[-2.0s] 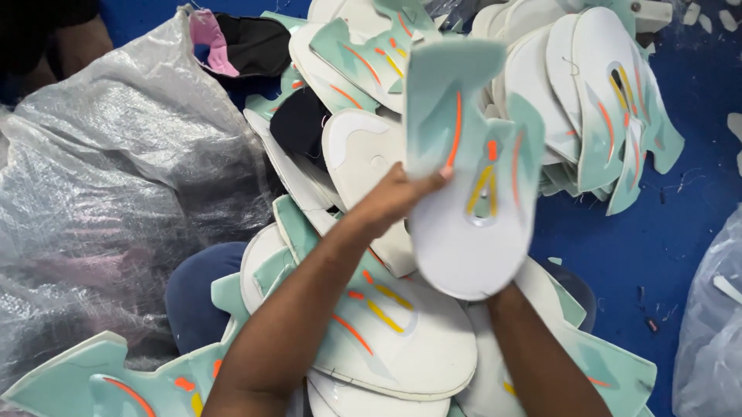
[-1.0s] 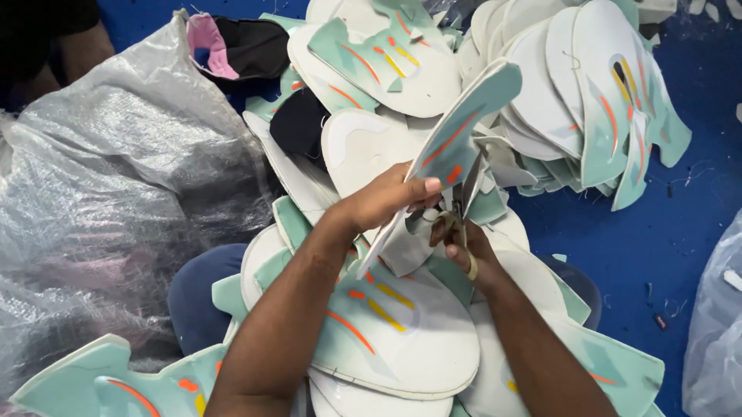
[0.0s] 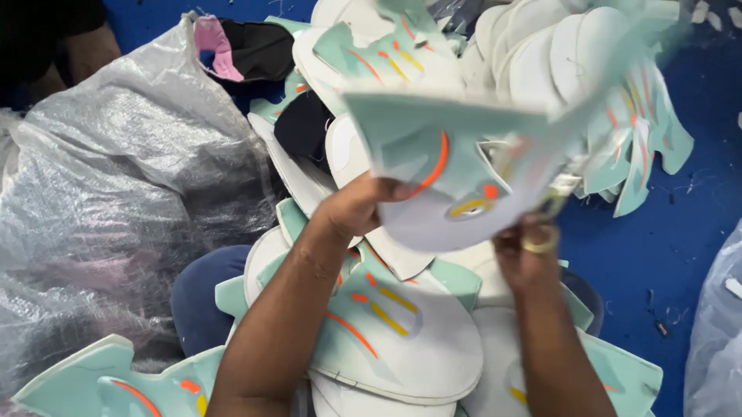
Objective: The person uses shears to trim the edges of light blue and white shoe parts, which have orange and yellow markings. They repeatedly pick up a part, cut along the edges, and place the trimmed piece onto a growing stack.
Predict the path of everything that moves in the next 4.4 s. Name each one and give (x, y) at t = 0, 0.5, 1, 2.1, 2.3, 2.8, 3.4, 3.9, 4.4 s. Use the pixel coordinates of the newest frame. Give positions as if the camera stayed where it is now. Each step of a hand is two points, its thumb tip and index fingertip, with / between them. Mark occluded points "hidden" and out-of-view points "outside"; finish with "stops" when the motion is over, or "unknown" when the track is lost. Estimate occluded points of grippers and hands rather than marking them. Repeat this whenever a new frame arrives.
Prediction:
brass-handled shears: (556, 195) (536, 243) (696, 221) (441, 198) (466, 205) (515, 201) (570, 199) (548, 192) (479, 206)
light blue and white shoe upper: (475, 174) (481, 162) (652, 107) (646, 98) stops
light blue and white shoe upper: (350, 156) (350, 156) (350, 156) (454, 190) (487, 191) (492, 182) (520, 197) (431, 83) (504, 135)
left hand: (399, 177)/(433, 161) (422, 149)/(425, 152) (409, 121)/(411, 103) (410, 187)/(400, 150) (434, 196)/(423, 151) (462, 208)/(470, 188) (429, 189)/(422, 177) (399, 153)/(404, 135) (426, 169)/(431, 160)
right hand: (523, 217)/(513, 212) (542, 224)/(516, 194) (696, 191)/(687, 166) (440, 232)/(439, 227) (444, 231)/(448, 223) (472, 228)/(482, 215) (517, 221)/(521, 206) (515, 207)/(512, 209) (459, 248)/(456, 227)

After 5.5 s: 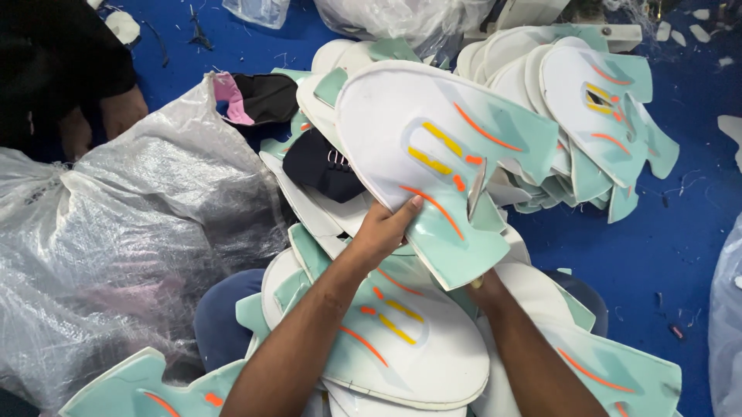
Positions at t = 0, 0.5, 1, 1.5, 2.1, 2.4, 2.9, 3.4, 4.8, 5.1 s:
brass-handled shears: (473, 208) (474, 214) (438, 229) (442, 236) (439, 232) (440, 234) (448, 235) (439, 243) (464, 222) (460, 212)
light blue and white shoe upper: (441, 156) (448, 162) (432, 161) (432, 166) (431, 172) (431, 176) (440, 194) (426, 190) (450, 217) (457, 220)
left hand: (420, 197)/(426, 203) (417, 201)/(420, 200) (380, 166)/(370, 143) (382, 172)/(378, 151) (390, 177)/(384, 155) (393, 181)/(388, 158) (404, 192)/(402, 171) (384, 166)/(379, 150) (420, 196)/(418, 178) (410, 184)/(408, 173)
right hand: (467, 250)/(454, 234) (463, 249)/(453, 230) (430, 275)/(427, 271) (438, 278)/(430, 277) (426, 269)/(432, 278) (430, 276)/(430, 277) (432, 270)/(432, 275) (431, 269)/(433, 275) (435, 262)/(430, 248) (435, 266)/(429, 250)

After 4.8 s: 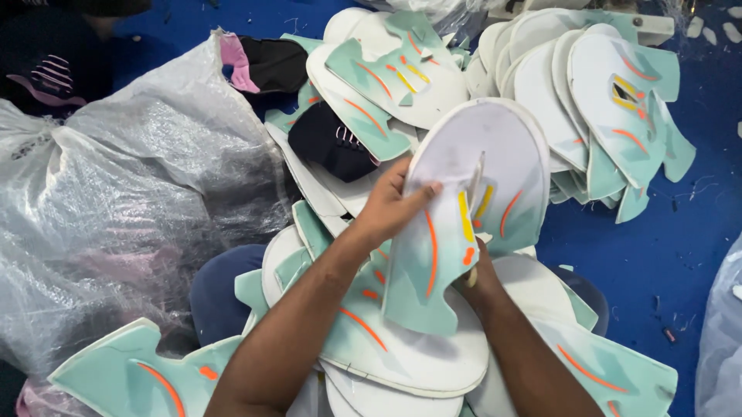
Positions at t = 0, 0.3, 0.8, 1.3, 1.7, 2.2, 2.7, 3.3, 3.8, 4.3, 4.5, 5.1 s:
brass-handled shears: (474, 214) (472, 203) (466, 232) (479, 201) (448, 202) (486, 176) (478, 191) (481, 197) (482, 201) (483, 219) (458, 176) (462, 213)
light blue and white shoe upper: (466, 208) (473, 211) (493, 180) (507, 178) (486, 184) (483, 158) (471, 175) (477, 189) (478, 200) (478, 202) (441, 146) (404, 146)
left hand: (437, 183)/(436, 165) (428, 170)/(426, 158) (421, 173)/(418, 160) (429, 177)/(427, 154) (416, 165)/(414, 149) (440, 198)/(438, 185) (441, 188)/(436, 174) (448, 198)/(441, 184) (453, 209)/(448, 190) (449, 208)/(446, 189) (408, 170)/(422, 165) (399, 163)/(412, 169)
right hand: (441, 253)/(437, 237) (441, 256)/(436, 239) (451, 261)/(450, 256) (456, 247)/(449, 242) (444, 255)/(440, 245) (465, 239)/(455, 239) (471, 239)/(451, 234) (492, 226)/(464, 211) (506, 221)/(474, 201) (493, 217)/(471, 199) (441, 231)/(433, 219) (460, 247)/(444, 244)

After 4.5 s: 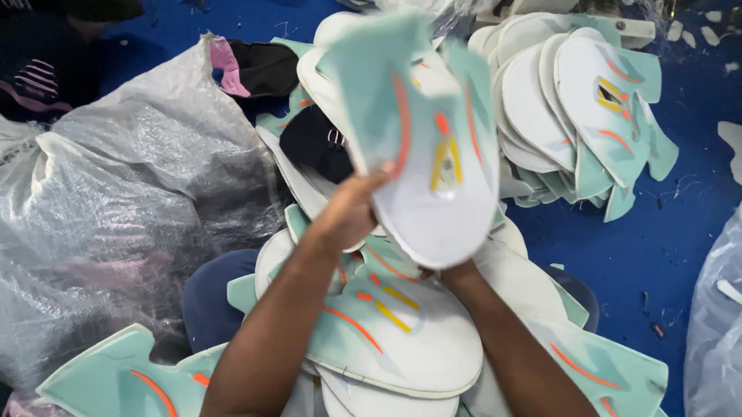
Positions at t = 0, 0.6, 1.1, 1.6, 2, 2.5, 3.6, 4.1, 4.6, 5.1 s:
brass-handled shears: (446, 180) (451, 216) (446, 218) (461, 192) (638, 202) (472, 189) (499, 189) (501, 181) (484, 202) (464, 204)
light blue and white shoe upper: (429, 151) (392, 151) (433, 175) (385, 153) (582, 116) (613, 125) stops
light blue and white shoe upper: hidden hidden hidden hidden (386, 196) (386, 196) (449, 177) (463, 189) (450, 158) (430, 118)
left hand: (397, 175)/(411, 170) (389, 168)/(401, 173) (433, 207)/(439, 188) (364, 158)/(406, 149) (365, 140)/(385, 139) (422, 236)/(421, 221) (403, 186)/(413, 176) (438, 231)/(443, 198) (394, 192)/(416, 158) (388, 151)/(387, 137)
right hand: (431, 233)/(423, 222) (450, 250)/(434, 247) (431, 256)/(428, 252) (444, 220)/(439, 229) (569, 206)/(567, 192) (453, 215)/(449, 212) (466, 211)/(466, 207) (475, 207)/(474, 203) (470, 212)/(467, 213) (446, 249)/(443, 237)

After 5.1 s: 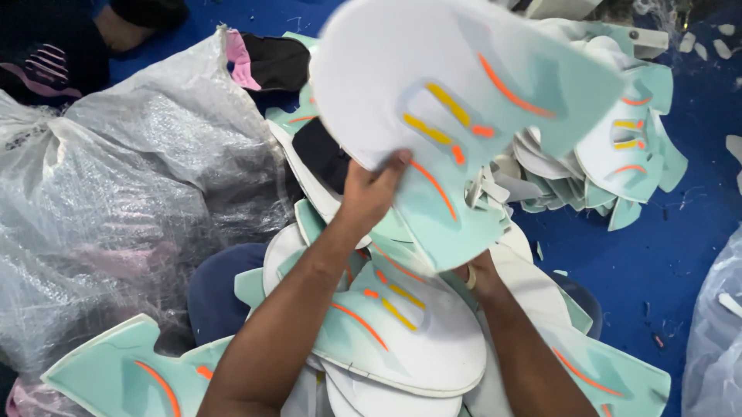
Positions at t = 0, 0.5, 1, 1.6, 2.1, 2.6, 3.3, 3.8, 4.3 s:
brass-handled shears: (474, 208) (475, 195) (483, 199) (484, 200) (448, 225) (461, 220) (453, 222) (457, 226) (453, 221)
light blue and white shoe upper: (446, 122) (455, 128) (458, 131) (458, 135) (450, 145) (464, 152) (461, 153) (461, 169) (436, 158)
left hand: (404, 153)/(403, 140) (419, 162)/(420, 158) (425, 167)/(426, 165) (425, 170)/(428, 169) (401, 149)/(390, 127) (415, 152)/(407, 126) (414, 159)/(405, 124) (424, 170)/(416, 139) (397, 150)/(396, 131)
right hand: (455, 253)/(452, 241) (461, 257)/(465, 225) (461, 252)/(459, 230) (474, 245)/(463, 226) (438, 264)/(438, 261) (456, 260)/(445, 253) (438, 263)/(440, 268) (440, 252)/(442, 260) (446, 254)/(434, 256)

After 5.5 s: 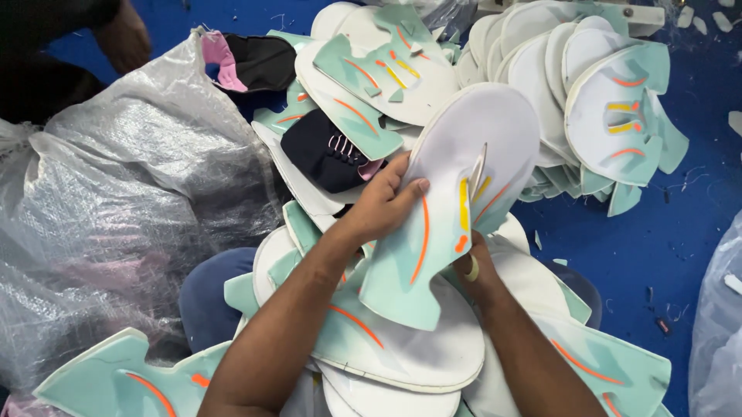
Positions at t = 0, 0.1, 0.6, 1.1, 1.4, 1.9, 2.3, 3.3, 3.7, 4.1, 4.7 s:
brass-handled shears: (475, 197) (475, 194) (436, 213) (487, 188) (441, 213) (452, 197) (467, 183) (462, 191) (464, 183) (471, 192) (474, 204)
light blue and white shoe upper: (458, 203) (456, 198) (428, 225) (508, 181) (471, 178) (489, 176) (492, 159) (459, 172) (456, 170) (467, 184) (470, 202)
left hand: (426, 184)/(433, 161) (427, 183)/(434, 162) (399, 158)/(400, 136) (421, 180)/(416, 168) (396, 172)/(393, 155) (417, 174)/(417, 146) (422, 182)/(424, 168) (418, 173)/(414, 160) (424, 176)/(423, 164) (434, 185)/(432, 178) (439, 199)/(435, 192)
right hand: (450, 245)/(434, 233) (460, 249)/(437, 221) (425, 265)/(414, 249) (459, 243)/(452, 244) (442, 261)/(438, 258) (435, 255)/(428, 252) (453, 238)/(438, 235) (438, 258)/(430, 258) (444, 253)/(437, 255) (456, 283)/(451, 285) (437, 252)/(433, 258)

